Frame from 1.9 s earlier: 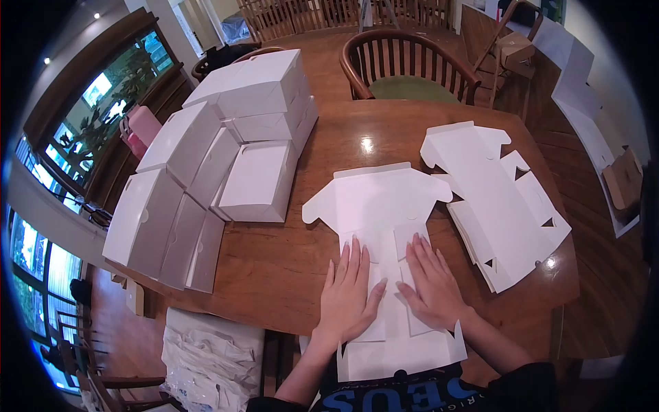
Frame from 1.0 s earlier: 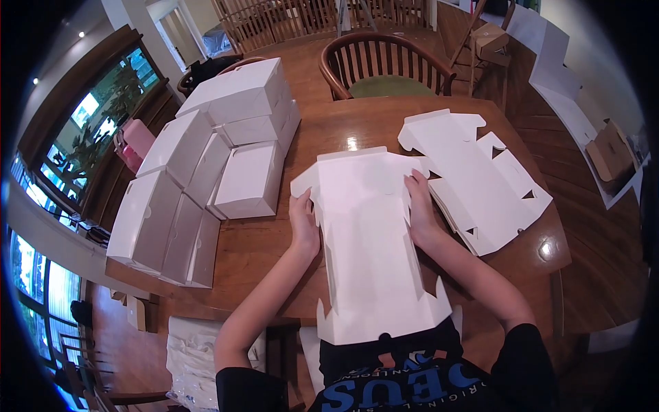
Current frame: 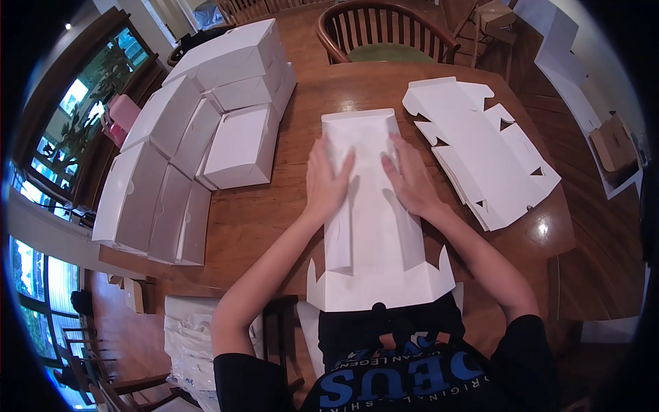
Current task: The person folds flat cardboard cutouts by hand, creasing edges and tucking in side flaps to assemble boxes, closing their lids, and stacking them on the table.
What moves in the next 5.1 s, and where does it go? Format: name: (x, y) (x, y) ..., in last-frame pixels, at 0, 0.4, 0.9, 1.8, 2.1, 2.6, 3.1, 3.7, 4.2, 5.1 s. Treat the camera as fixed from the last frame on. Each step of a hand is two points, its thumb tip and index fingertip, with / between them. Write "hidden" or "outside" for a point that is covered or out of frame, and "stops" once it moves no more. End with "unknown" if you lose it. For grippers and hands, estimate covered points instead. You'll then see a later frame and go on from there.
white cardboard box with hinged lid: (373, 211) (371, 206) (374, 202) (399, 209) (407, 216) (411, 186) (393, 191) (382, 200) (381, 202) (379, 196)
stack of flat white cardboard cutouts: (480, 157) (480, 157) (485, 147) (497, 122) stops
flat white cardboard cutout: (482, 151) (482, 151) (487, 142) (498, 119) stops
left hand: (352, 151)/(323, 131) (322, 160)/(308, 129) (317, 161)/(328, 140) (343, 195)/(356, 181) (385, 197)/(383, 182) (409, 228)/(407, 207) (412, 235)/(409, 235) (410, 245)/(411, 239) (414, 253)/(420, 240) (364, 236)/(362, 236)
right hand: (381, 157)/(392, 133) (426, 152)/(428, 126) (491, 213)/(483, 187) (518, 228)/(528, 210) (424, 320)/(442, 289) (468, 247)/(473, 250) (456, 240)/(457, 234) (448, 244)/(442, 239) (438, 251)/(434, 244) (433, 237)/(435, 233)

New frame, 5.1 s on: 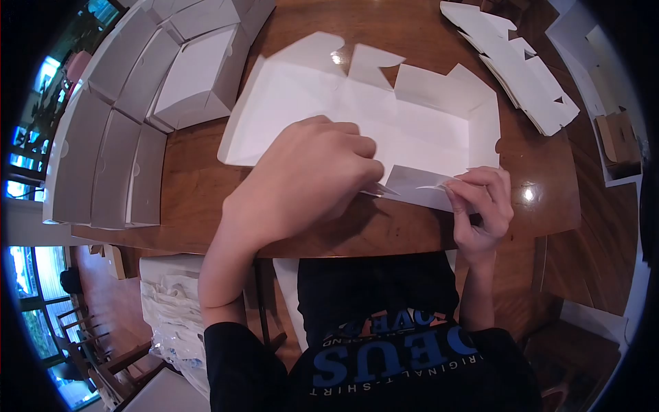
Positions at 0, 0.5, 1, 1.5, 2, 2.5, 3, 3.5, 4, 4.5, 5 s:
white cardboard box with hinged lid: (376, 124) (381, 106) (395, 101) (402, 89) (409, 86) (421, 86) (411, 93) (397, 102) (405, 112) (397, 138) (388, 158)
left hand: (353, 179)/(350, 178) (369, 164)/(376, 156) (401, 176)/(407, 173) (418, 186)/(418, 184) (425, 187)/(424, 182) (450, 177)/(457, 174) (389, 197)/(400, 169) (408, 188)/(416, 186) (424, 209)/(436, 197) (361, 215)/(333, 199) (245, 195)/(259, 160)
right hand: (446, 188)/(450, 183) (448, 188)/(452, 185) (451, 193)/(453, 190) (452, 189)/(457, 181) (460, 187)/(464, 184) (460, 188)/(465, 183) (453, 193)/(465, 189) (452, 208)/(451, 204) (450, 222)/(448, 216) (512, 218)/(518, 186) (452, 220)/(463, 199)

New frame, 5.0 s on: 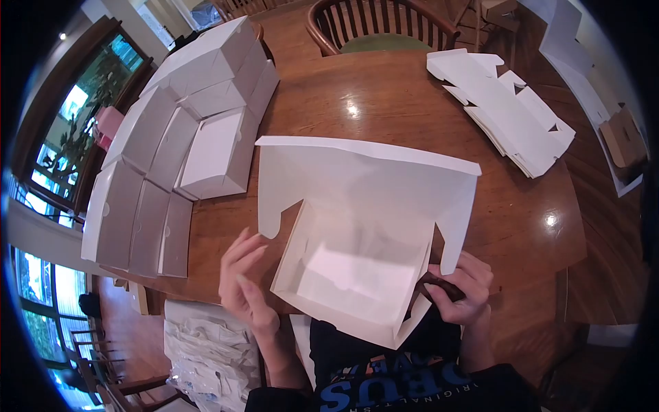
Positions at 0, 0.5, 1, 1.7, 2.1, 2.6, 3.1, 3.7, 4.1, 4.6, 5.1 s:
white cardboard box with hinged lid: (366, 237) (359, 231) (370, 214) (370, 226) (366, 225) (375, 219) (370, 220) (394, 206) (390, 203) (373, 202) (377, 201)
left hand: (251, 272)/(263, 244) (403, 339)/(407, 312) (360, 319)/(362, 315) (354, 305)/(348, 314) (353, 302)/(357, 299) (361, 307)/(380, 291) (355, 297)/(373, 286) (355, 310)/(372, 299) (347, 304)/(368, 294) (349, 301)/(368, 284) (365, 293)/(374, 281)
right hand: (425, 283)/(430, 267) (401, 301)/(411, 275) (409, 297)/(421, 288) (419, 294)/(418, 290) (418, 303)/(416, 301) (411, 306)/(417, 306) (405, 308)/(412, 303) (423, 279)/(440, 273) (422, 286)/(432, 278) (404, 281)/(402, 273) (405, 280)/(403, 272)

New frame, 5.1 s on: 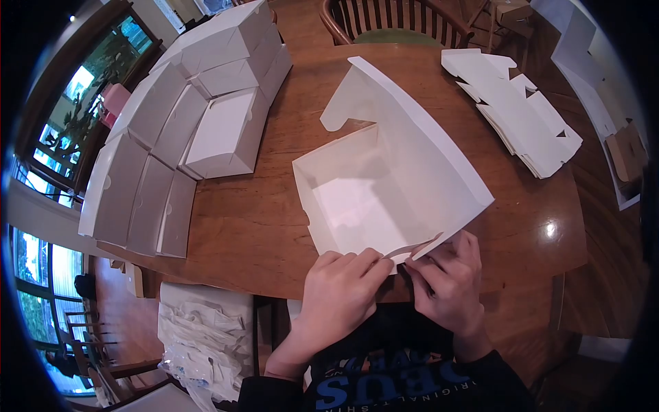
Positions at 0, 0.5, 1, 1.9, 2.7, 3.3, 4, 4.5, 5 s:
white cardboard box with hinged lid: (389, 185) (394, 179) (406, 180) (402, 178) (379, 184) (388, 207) (403, 216) (409, 211) (412, 218)
left hand: (372, 279)/(382, 267) (380, 260)/(396, 228) (392, 262)/(403, 227) (403, 272)/(405, 227) (395, 271)/(409, 245) (331, 203)/(303, 160) (318, 201)/(323, 199) (335, 227)/(330, 176) (337, 249)/(336, 197)
right hand: (414, 268)/(412, 259) (422, 279)/(425, 262) (428, 258)/(431, 256) (412, 277)/(404, 262) (445, 306)/(491, 278) (483, 208)/(486, 181) (481, 206)/(485, 201) (472, 217)/(482, 200) (479, 227)/(476, 215)

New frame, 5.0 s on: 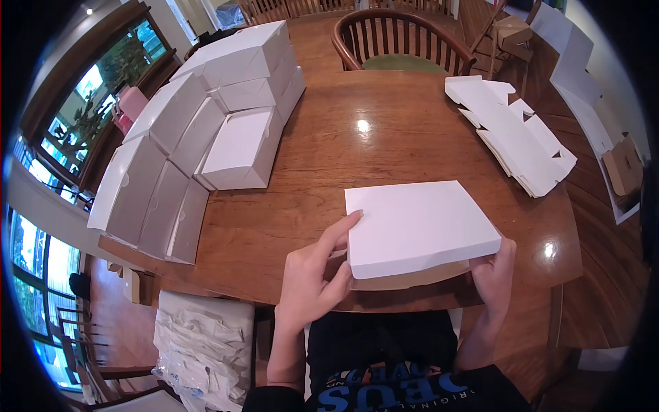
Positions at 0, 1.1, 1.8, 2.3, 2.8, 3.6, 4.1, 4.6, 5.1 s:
white cardboard box with hinged lid: (417, 232) (415, 234) (408, 237) (409, 233) (407, 235) (414, 233) (408, 234) (402, 230) (397, 254)
left hand: (349, 259)/(350, 211) (349, 264)/(347, 223) (354, 291)/(369, 248) (371, 287)/(379, 263) (373, 292)/(378, 270) (376, 237)/(343, 176) (377, 231)/(352, 186) (388, 284)/(406, 244) (379, 331)/(389, 270)
right hand: (477, 241)/(474, 230) (469, 244)/(465, 217) (453, 275)/(464, 229) (458, 269)/(456, 245) (448, 279)/(448, 256) (513, 232)/(494, 188) (459, 234)/(459, 196) (412, 284)/(416, 223) (427, 307)/(426, 276)

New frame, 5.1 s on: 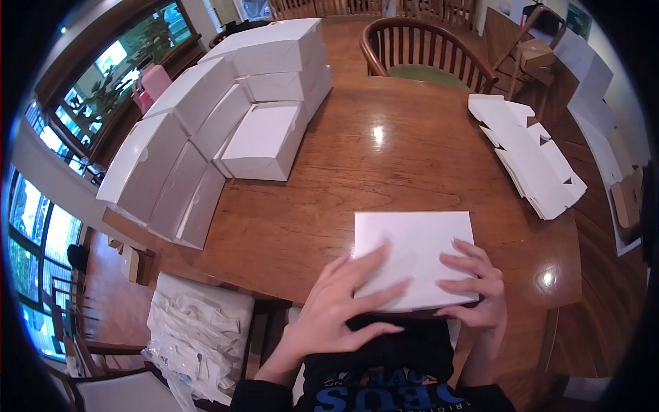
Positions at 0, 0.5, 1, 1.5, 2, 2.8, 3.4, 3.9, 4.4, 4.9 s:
white cardboard box with hinged lid: (414, 260) (382, 251) (255, 129) (265, 119) (258, 117) stops
flat white cardboard cutout: (528, 151) (528, 151) (528, 151) (528, 151) (528, 151) (530, 155) (530, 154) (527, 148) (542, 124) (538, 107)
left hand: (388, 334)/(407, 274) (362, 313)/(343, 236) (265, 152)/(215, 135) (273, 132)/(242, 117) (287, 133)/(239, 111) (342, 181)/(328, 143) (352, 192)/(347, 153) (345, 191)/(345, 158) (346, 190)/(345, 161) (350, 196)/(353, 168)
right hand: (435, 315)/(438, 284) (436, 315)/(445, 277) (436, 297)/(445, 267) (428, 290)/(432, 270) (555, 212)/(563, 201) (547, 209)/(548, 197) (547, 211)/(549, 200) (571, 189)/(572, 186) (600, 182)/(599, 176) (613, 182)/(610, 174)

